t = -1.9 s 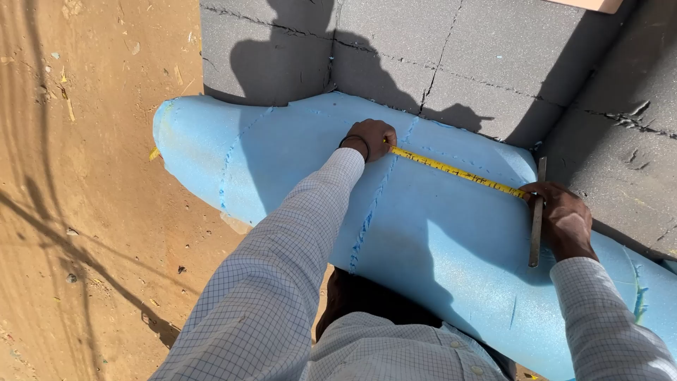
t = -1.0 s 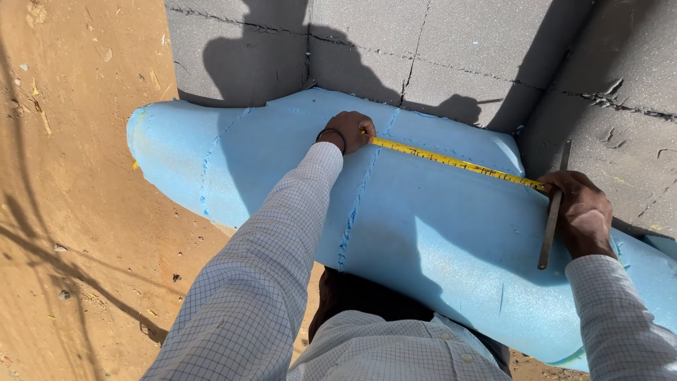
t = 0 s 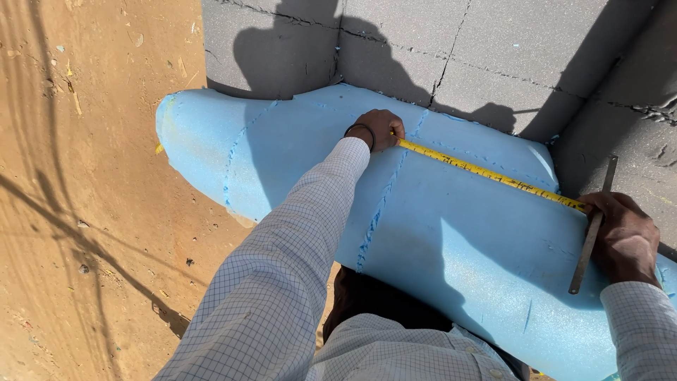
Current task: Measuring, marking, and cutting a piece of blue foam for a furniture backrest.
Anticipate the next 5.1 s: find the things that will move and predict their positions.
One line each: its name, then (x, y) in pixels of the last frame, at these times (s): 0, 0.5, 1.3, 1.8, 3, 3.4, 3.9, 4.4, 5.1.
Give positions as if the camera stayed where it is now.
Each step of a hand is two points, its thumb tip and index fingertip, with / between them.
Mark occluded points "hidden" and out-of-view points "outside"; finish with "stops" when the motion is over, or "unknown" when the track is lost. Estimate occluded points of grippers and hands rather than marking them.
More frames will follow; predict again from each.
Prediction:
yellow tape measure: (487, 174) (485, 174) (479, 173) (479, 174) (484, 173) (489, 175) (489, 178) (477, 175) (465, 172)
metal hacksaw blade: (593, 225) (592, 226) (593, 225) (593, 226) (595, 224) (595, 224) (628, 239) outside outside
left hand: (398, 144)/(402, 142) (395, 145)/(401, 142) (376, 137)/(388, 140) (380, 139)/(387, 140) (398, 146)/(390, 141) (405, 147)/(396, 144) (403, 153)/(397, 148) (400, 151)/(391, 148) (395, 150)/(389, 145)
right hand: (594, 210)/(579, 203) (596, 217)/(581, 203) (597, 215)/(581, 203) (592, 213)/(581, 203) (590, 208)/(583, 202) (598, 211)/(583, 203) (613, 203)/(610, 198) outside (646, 219)/(619, 221)

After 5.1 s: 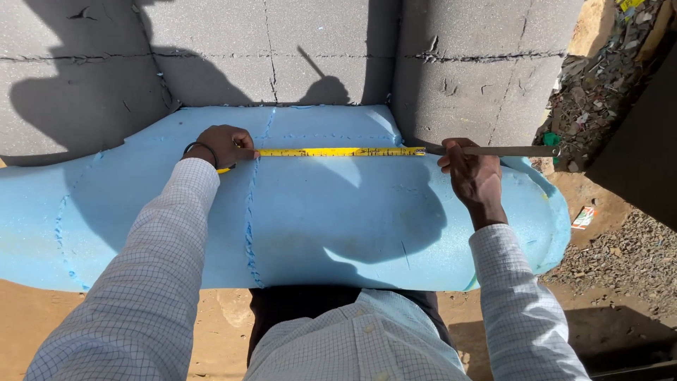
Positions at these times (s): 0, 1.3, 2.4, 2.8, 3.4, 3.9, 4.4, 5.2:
yellow tape measure: (330, 152) (333, 153) (332, 134) (385, 157) (425, 172) (441, 174) (456, 167) (460, 165)
metal hacksaw blade: (497, 151) (511, 139) (570, 229) (654, 306) (602, 223) (579, 189) (555, 175) (549, 175)
left hand: (259, 157)/(253, 154) (258, 157)/(253, 155) (258, 154)/(250, 158) (302, 181)/(293, 188) (349, 199)/(340, 193) (352, 179)/(348, 175) (402, 169)/(400, 163) (404, 164)/(404, 166)
right hand: (454, 142)/(442, 150) (463, 141)/(452, 153) (544, 198)/(522, 190) (672, 271)/(647, 238) (592, 185)/(578, 180) (544, 170)/(540, 166) (523, 164)/(516, 163) (529, 161)/(517, 160)

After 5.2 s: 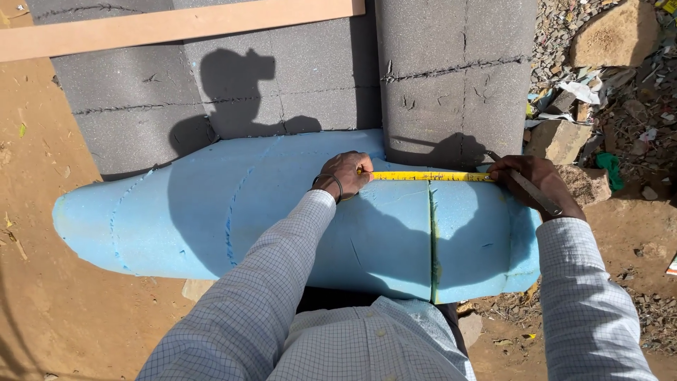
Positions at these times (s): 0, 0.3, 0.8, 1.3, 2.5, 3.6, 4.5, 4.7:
left hand: (370, 175)/(370, 177) (371, 172)/(371, 176) (375, 174)/(377, 174) (374, 172)/(384, 176) (381, 172)/(387, 176) (387, 171)/(390, 172) stops

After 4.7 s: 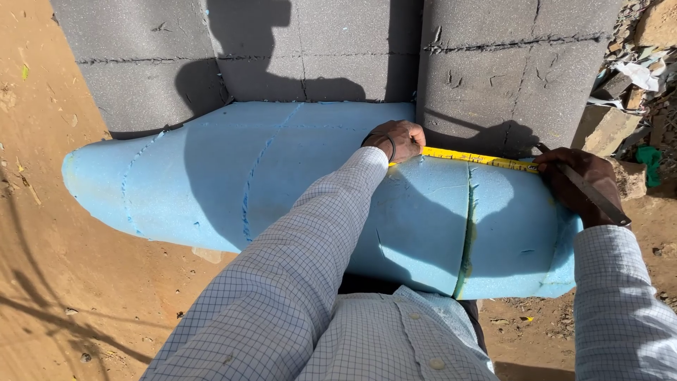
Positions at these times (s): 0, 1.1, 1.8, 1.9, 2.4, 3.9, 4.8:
yellow tape measure: (473, 158) (483, 196) (478, 215) (478, 214) (487, 216) (488, 210) (441, 277)
metal hacksaw blade: (583, 185) outside outside (464, 378) (431, 323) (426, 380) outside
left hand: (417, 148)/(422, 153) (413, 182)/(412, 190) (415, 202)/(411, 207) (418, 202)/(411, 204) (426, 201)/(416, 206) (416, 202)/(414, 205) (389, 267)/(384, 267)
right hand: (545, 165)/(536, 162) outside/(661, 224) (485, 329)/(484, 304) (444, 322)/(444, 290) (422, 279)/(425, 254) (421, 338)/(420, 316) outside

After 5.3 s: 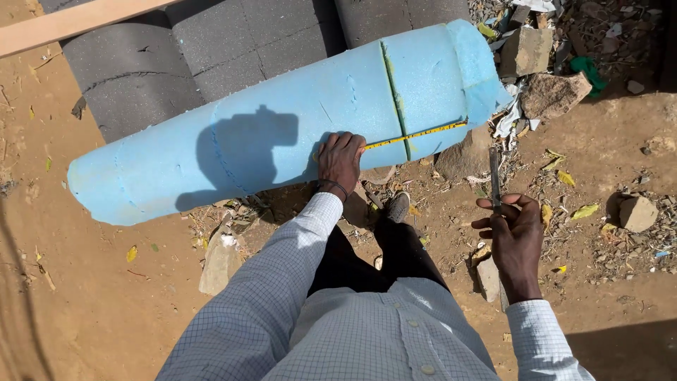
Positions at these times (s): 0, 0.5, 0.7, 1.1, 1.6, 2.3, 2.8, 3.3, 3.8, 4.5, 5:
yellow tape measure: (410, 135) (416, 135) (414, 134) (417, 130) (417, 131) (416, 129) (417, 127) stops
metal hacksaw blade: (497, 217) (476, 167) (454, 146) (451, 156) (450, 152) (450, 148) (447, 167) (401, 214) stops
left hand: (365, 146)/(361, 149) (370, 146)/(367, 149) (370, 145)/(366, 148) (369, 144)/(367, 145) (370, 143)/(368, 145) (371, 141)/(368, 143) stops
right hand: (495, 217)/(505, 197) (467, 171)/(474, 154) (447, 150)/(452, 122) (445, 155)/(448, 124) (446, 156)/(446, 127) (447, 153)/(448, 124) (429, 158)/(437, 151) (386, 192)/(388, 187) (381, 188)/(382, 187) (382, 191)/(382, 195) (385, 190)/(386, 195)

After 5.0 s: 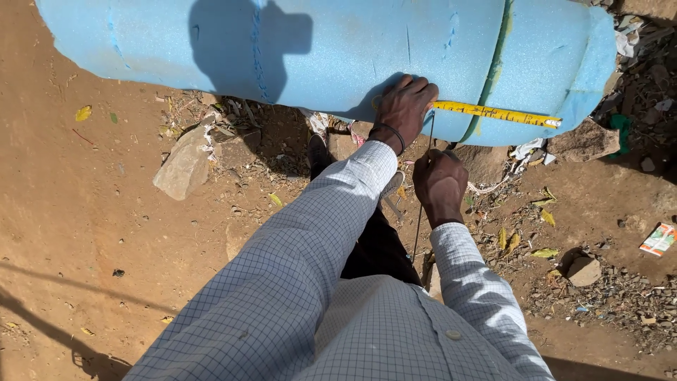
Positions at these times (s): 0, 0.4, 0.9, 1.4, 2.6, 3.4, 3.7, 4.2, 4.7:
yellow tape measure: (491, 112) (496, 95) (491, 104) (486, 118) (389, 26) (389, 28) (391, 26) (387, 29) (385, 30)
metal hacksaw blade: (423, 187) (422, 177) (422, 182) (420, 186) (434, 144) (434, 137) (424, 177) (420, 188) (414, 189)
left hand: (433, 102)/(432, 102) (424, 100)/(424, 100) (420, 102)/(426, 102) (411, 102)/(428, 106) (367, 55)/(367, 56) stops
right hand: (423, 160)/(419, 166) (422, 147)/(419, 160) (423, 151)/(422, 167) (422, 156)/(420, 170) (436, 101)/(438, 93) (438, 94)/(439, 88) (425, 144)/(428, 139) (418, 162)/(421, 158) (413, 168)/(415, 171)

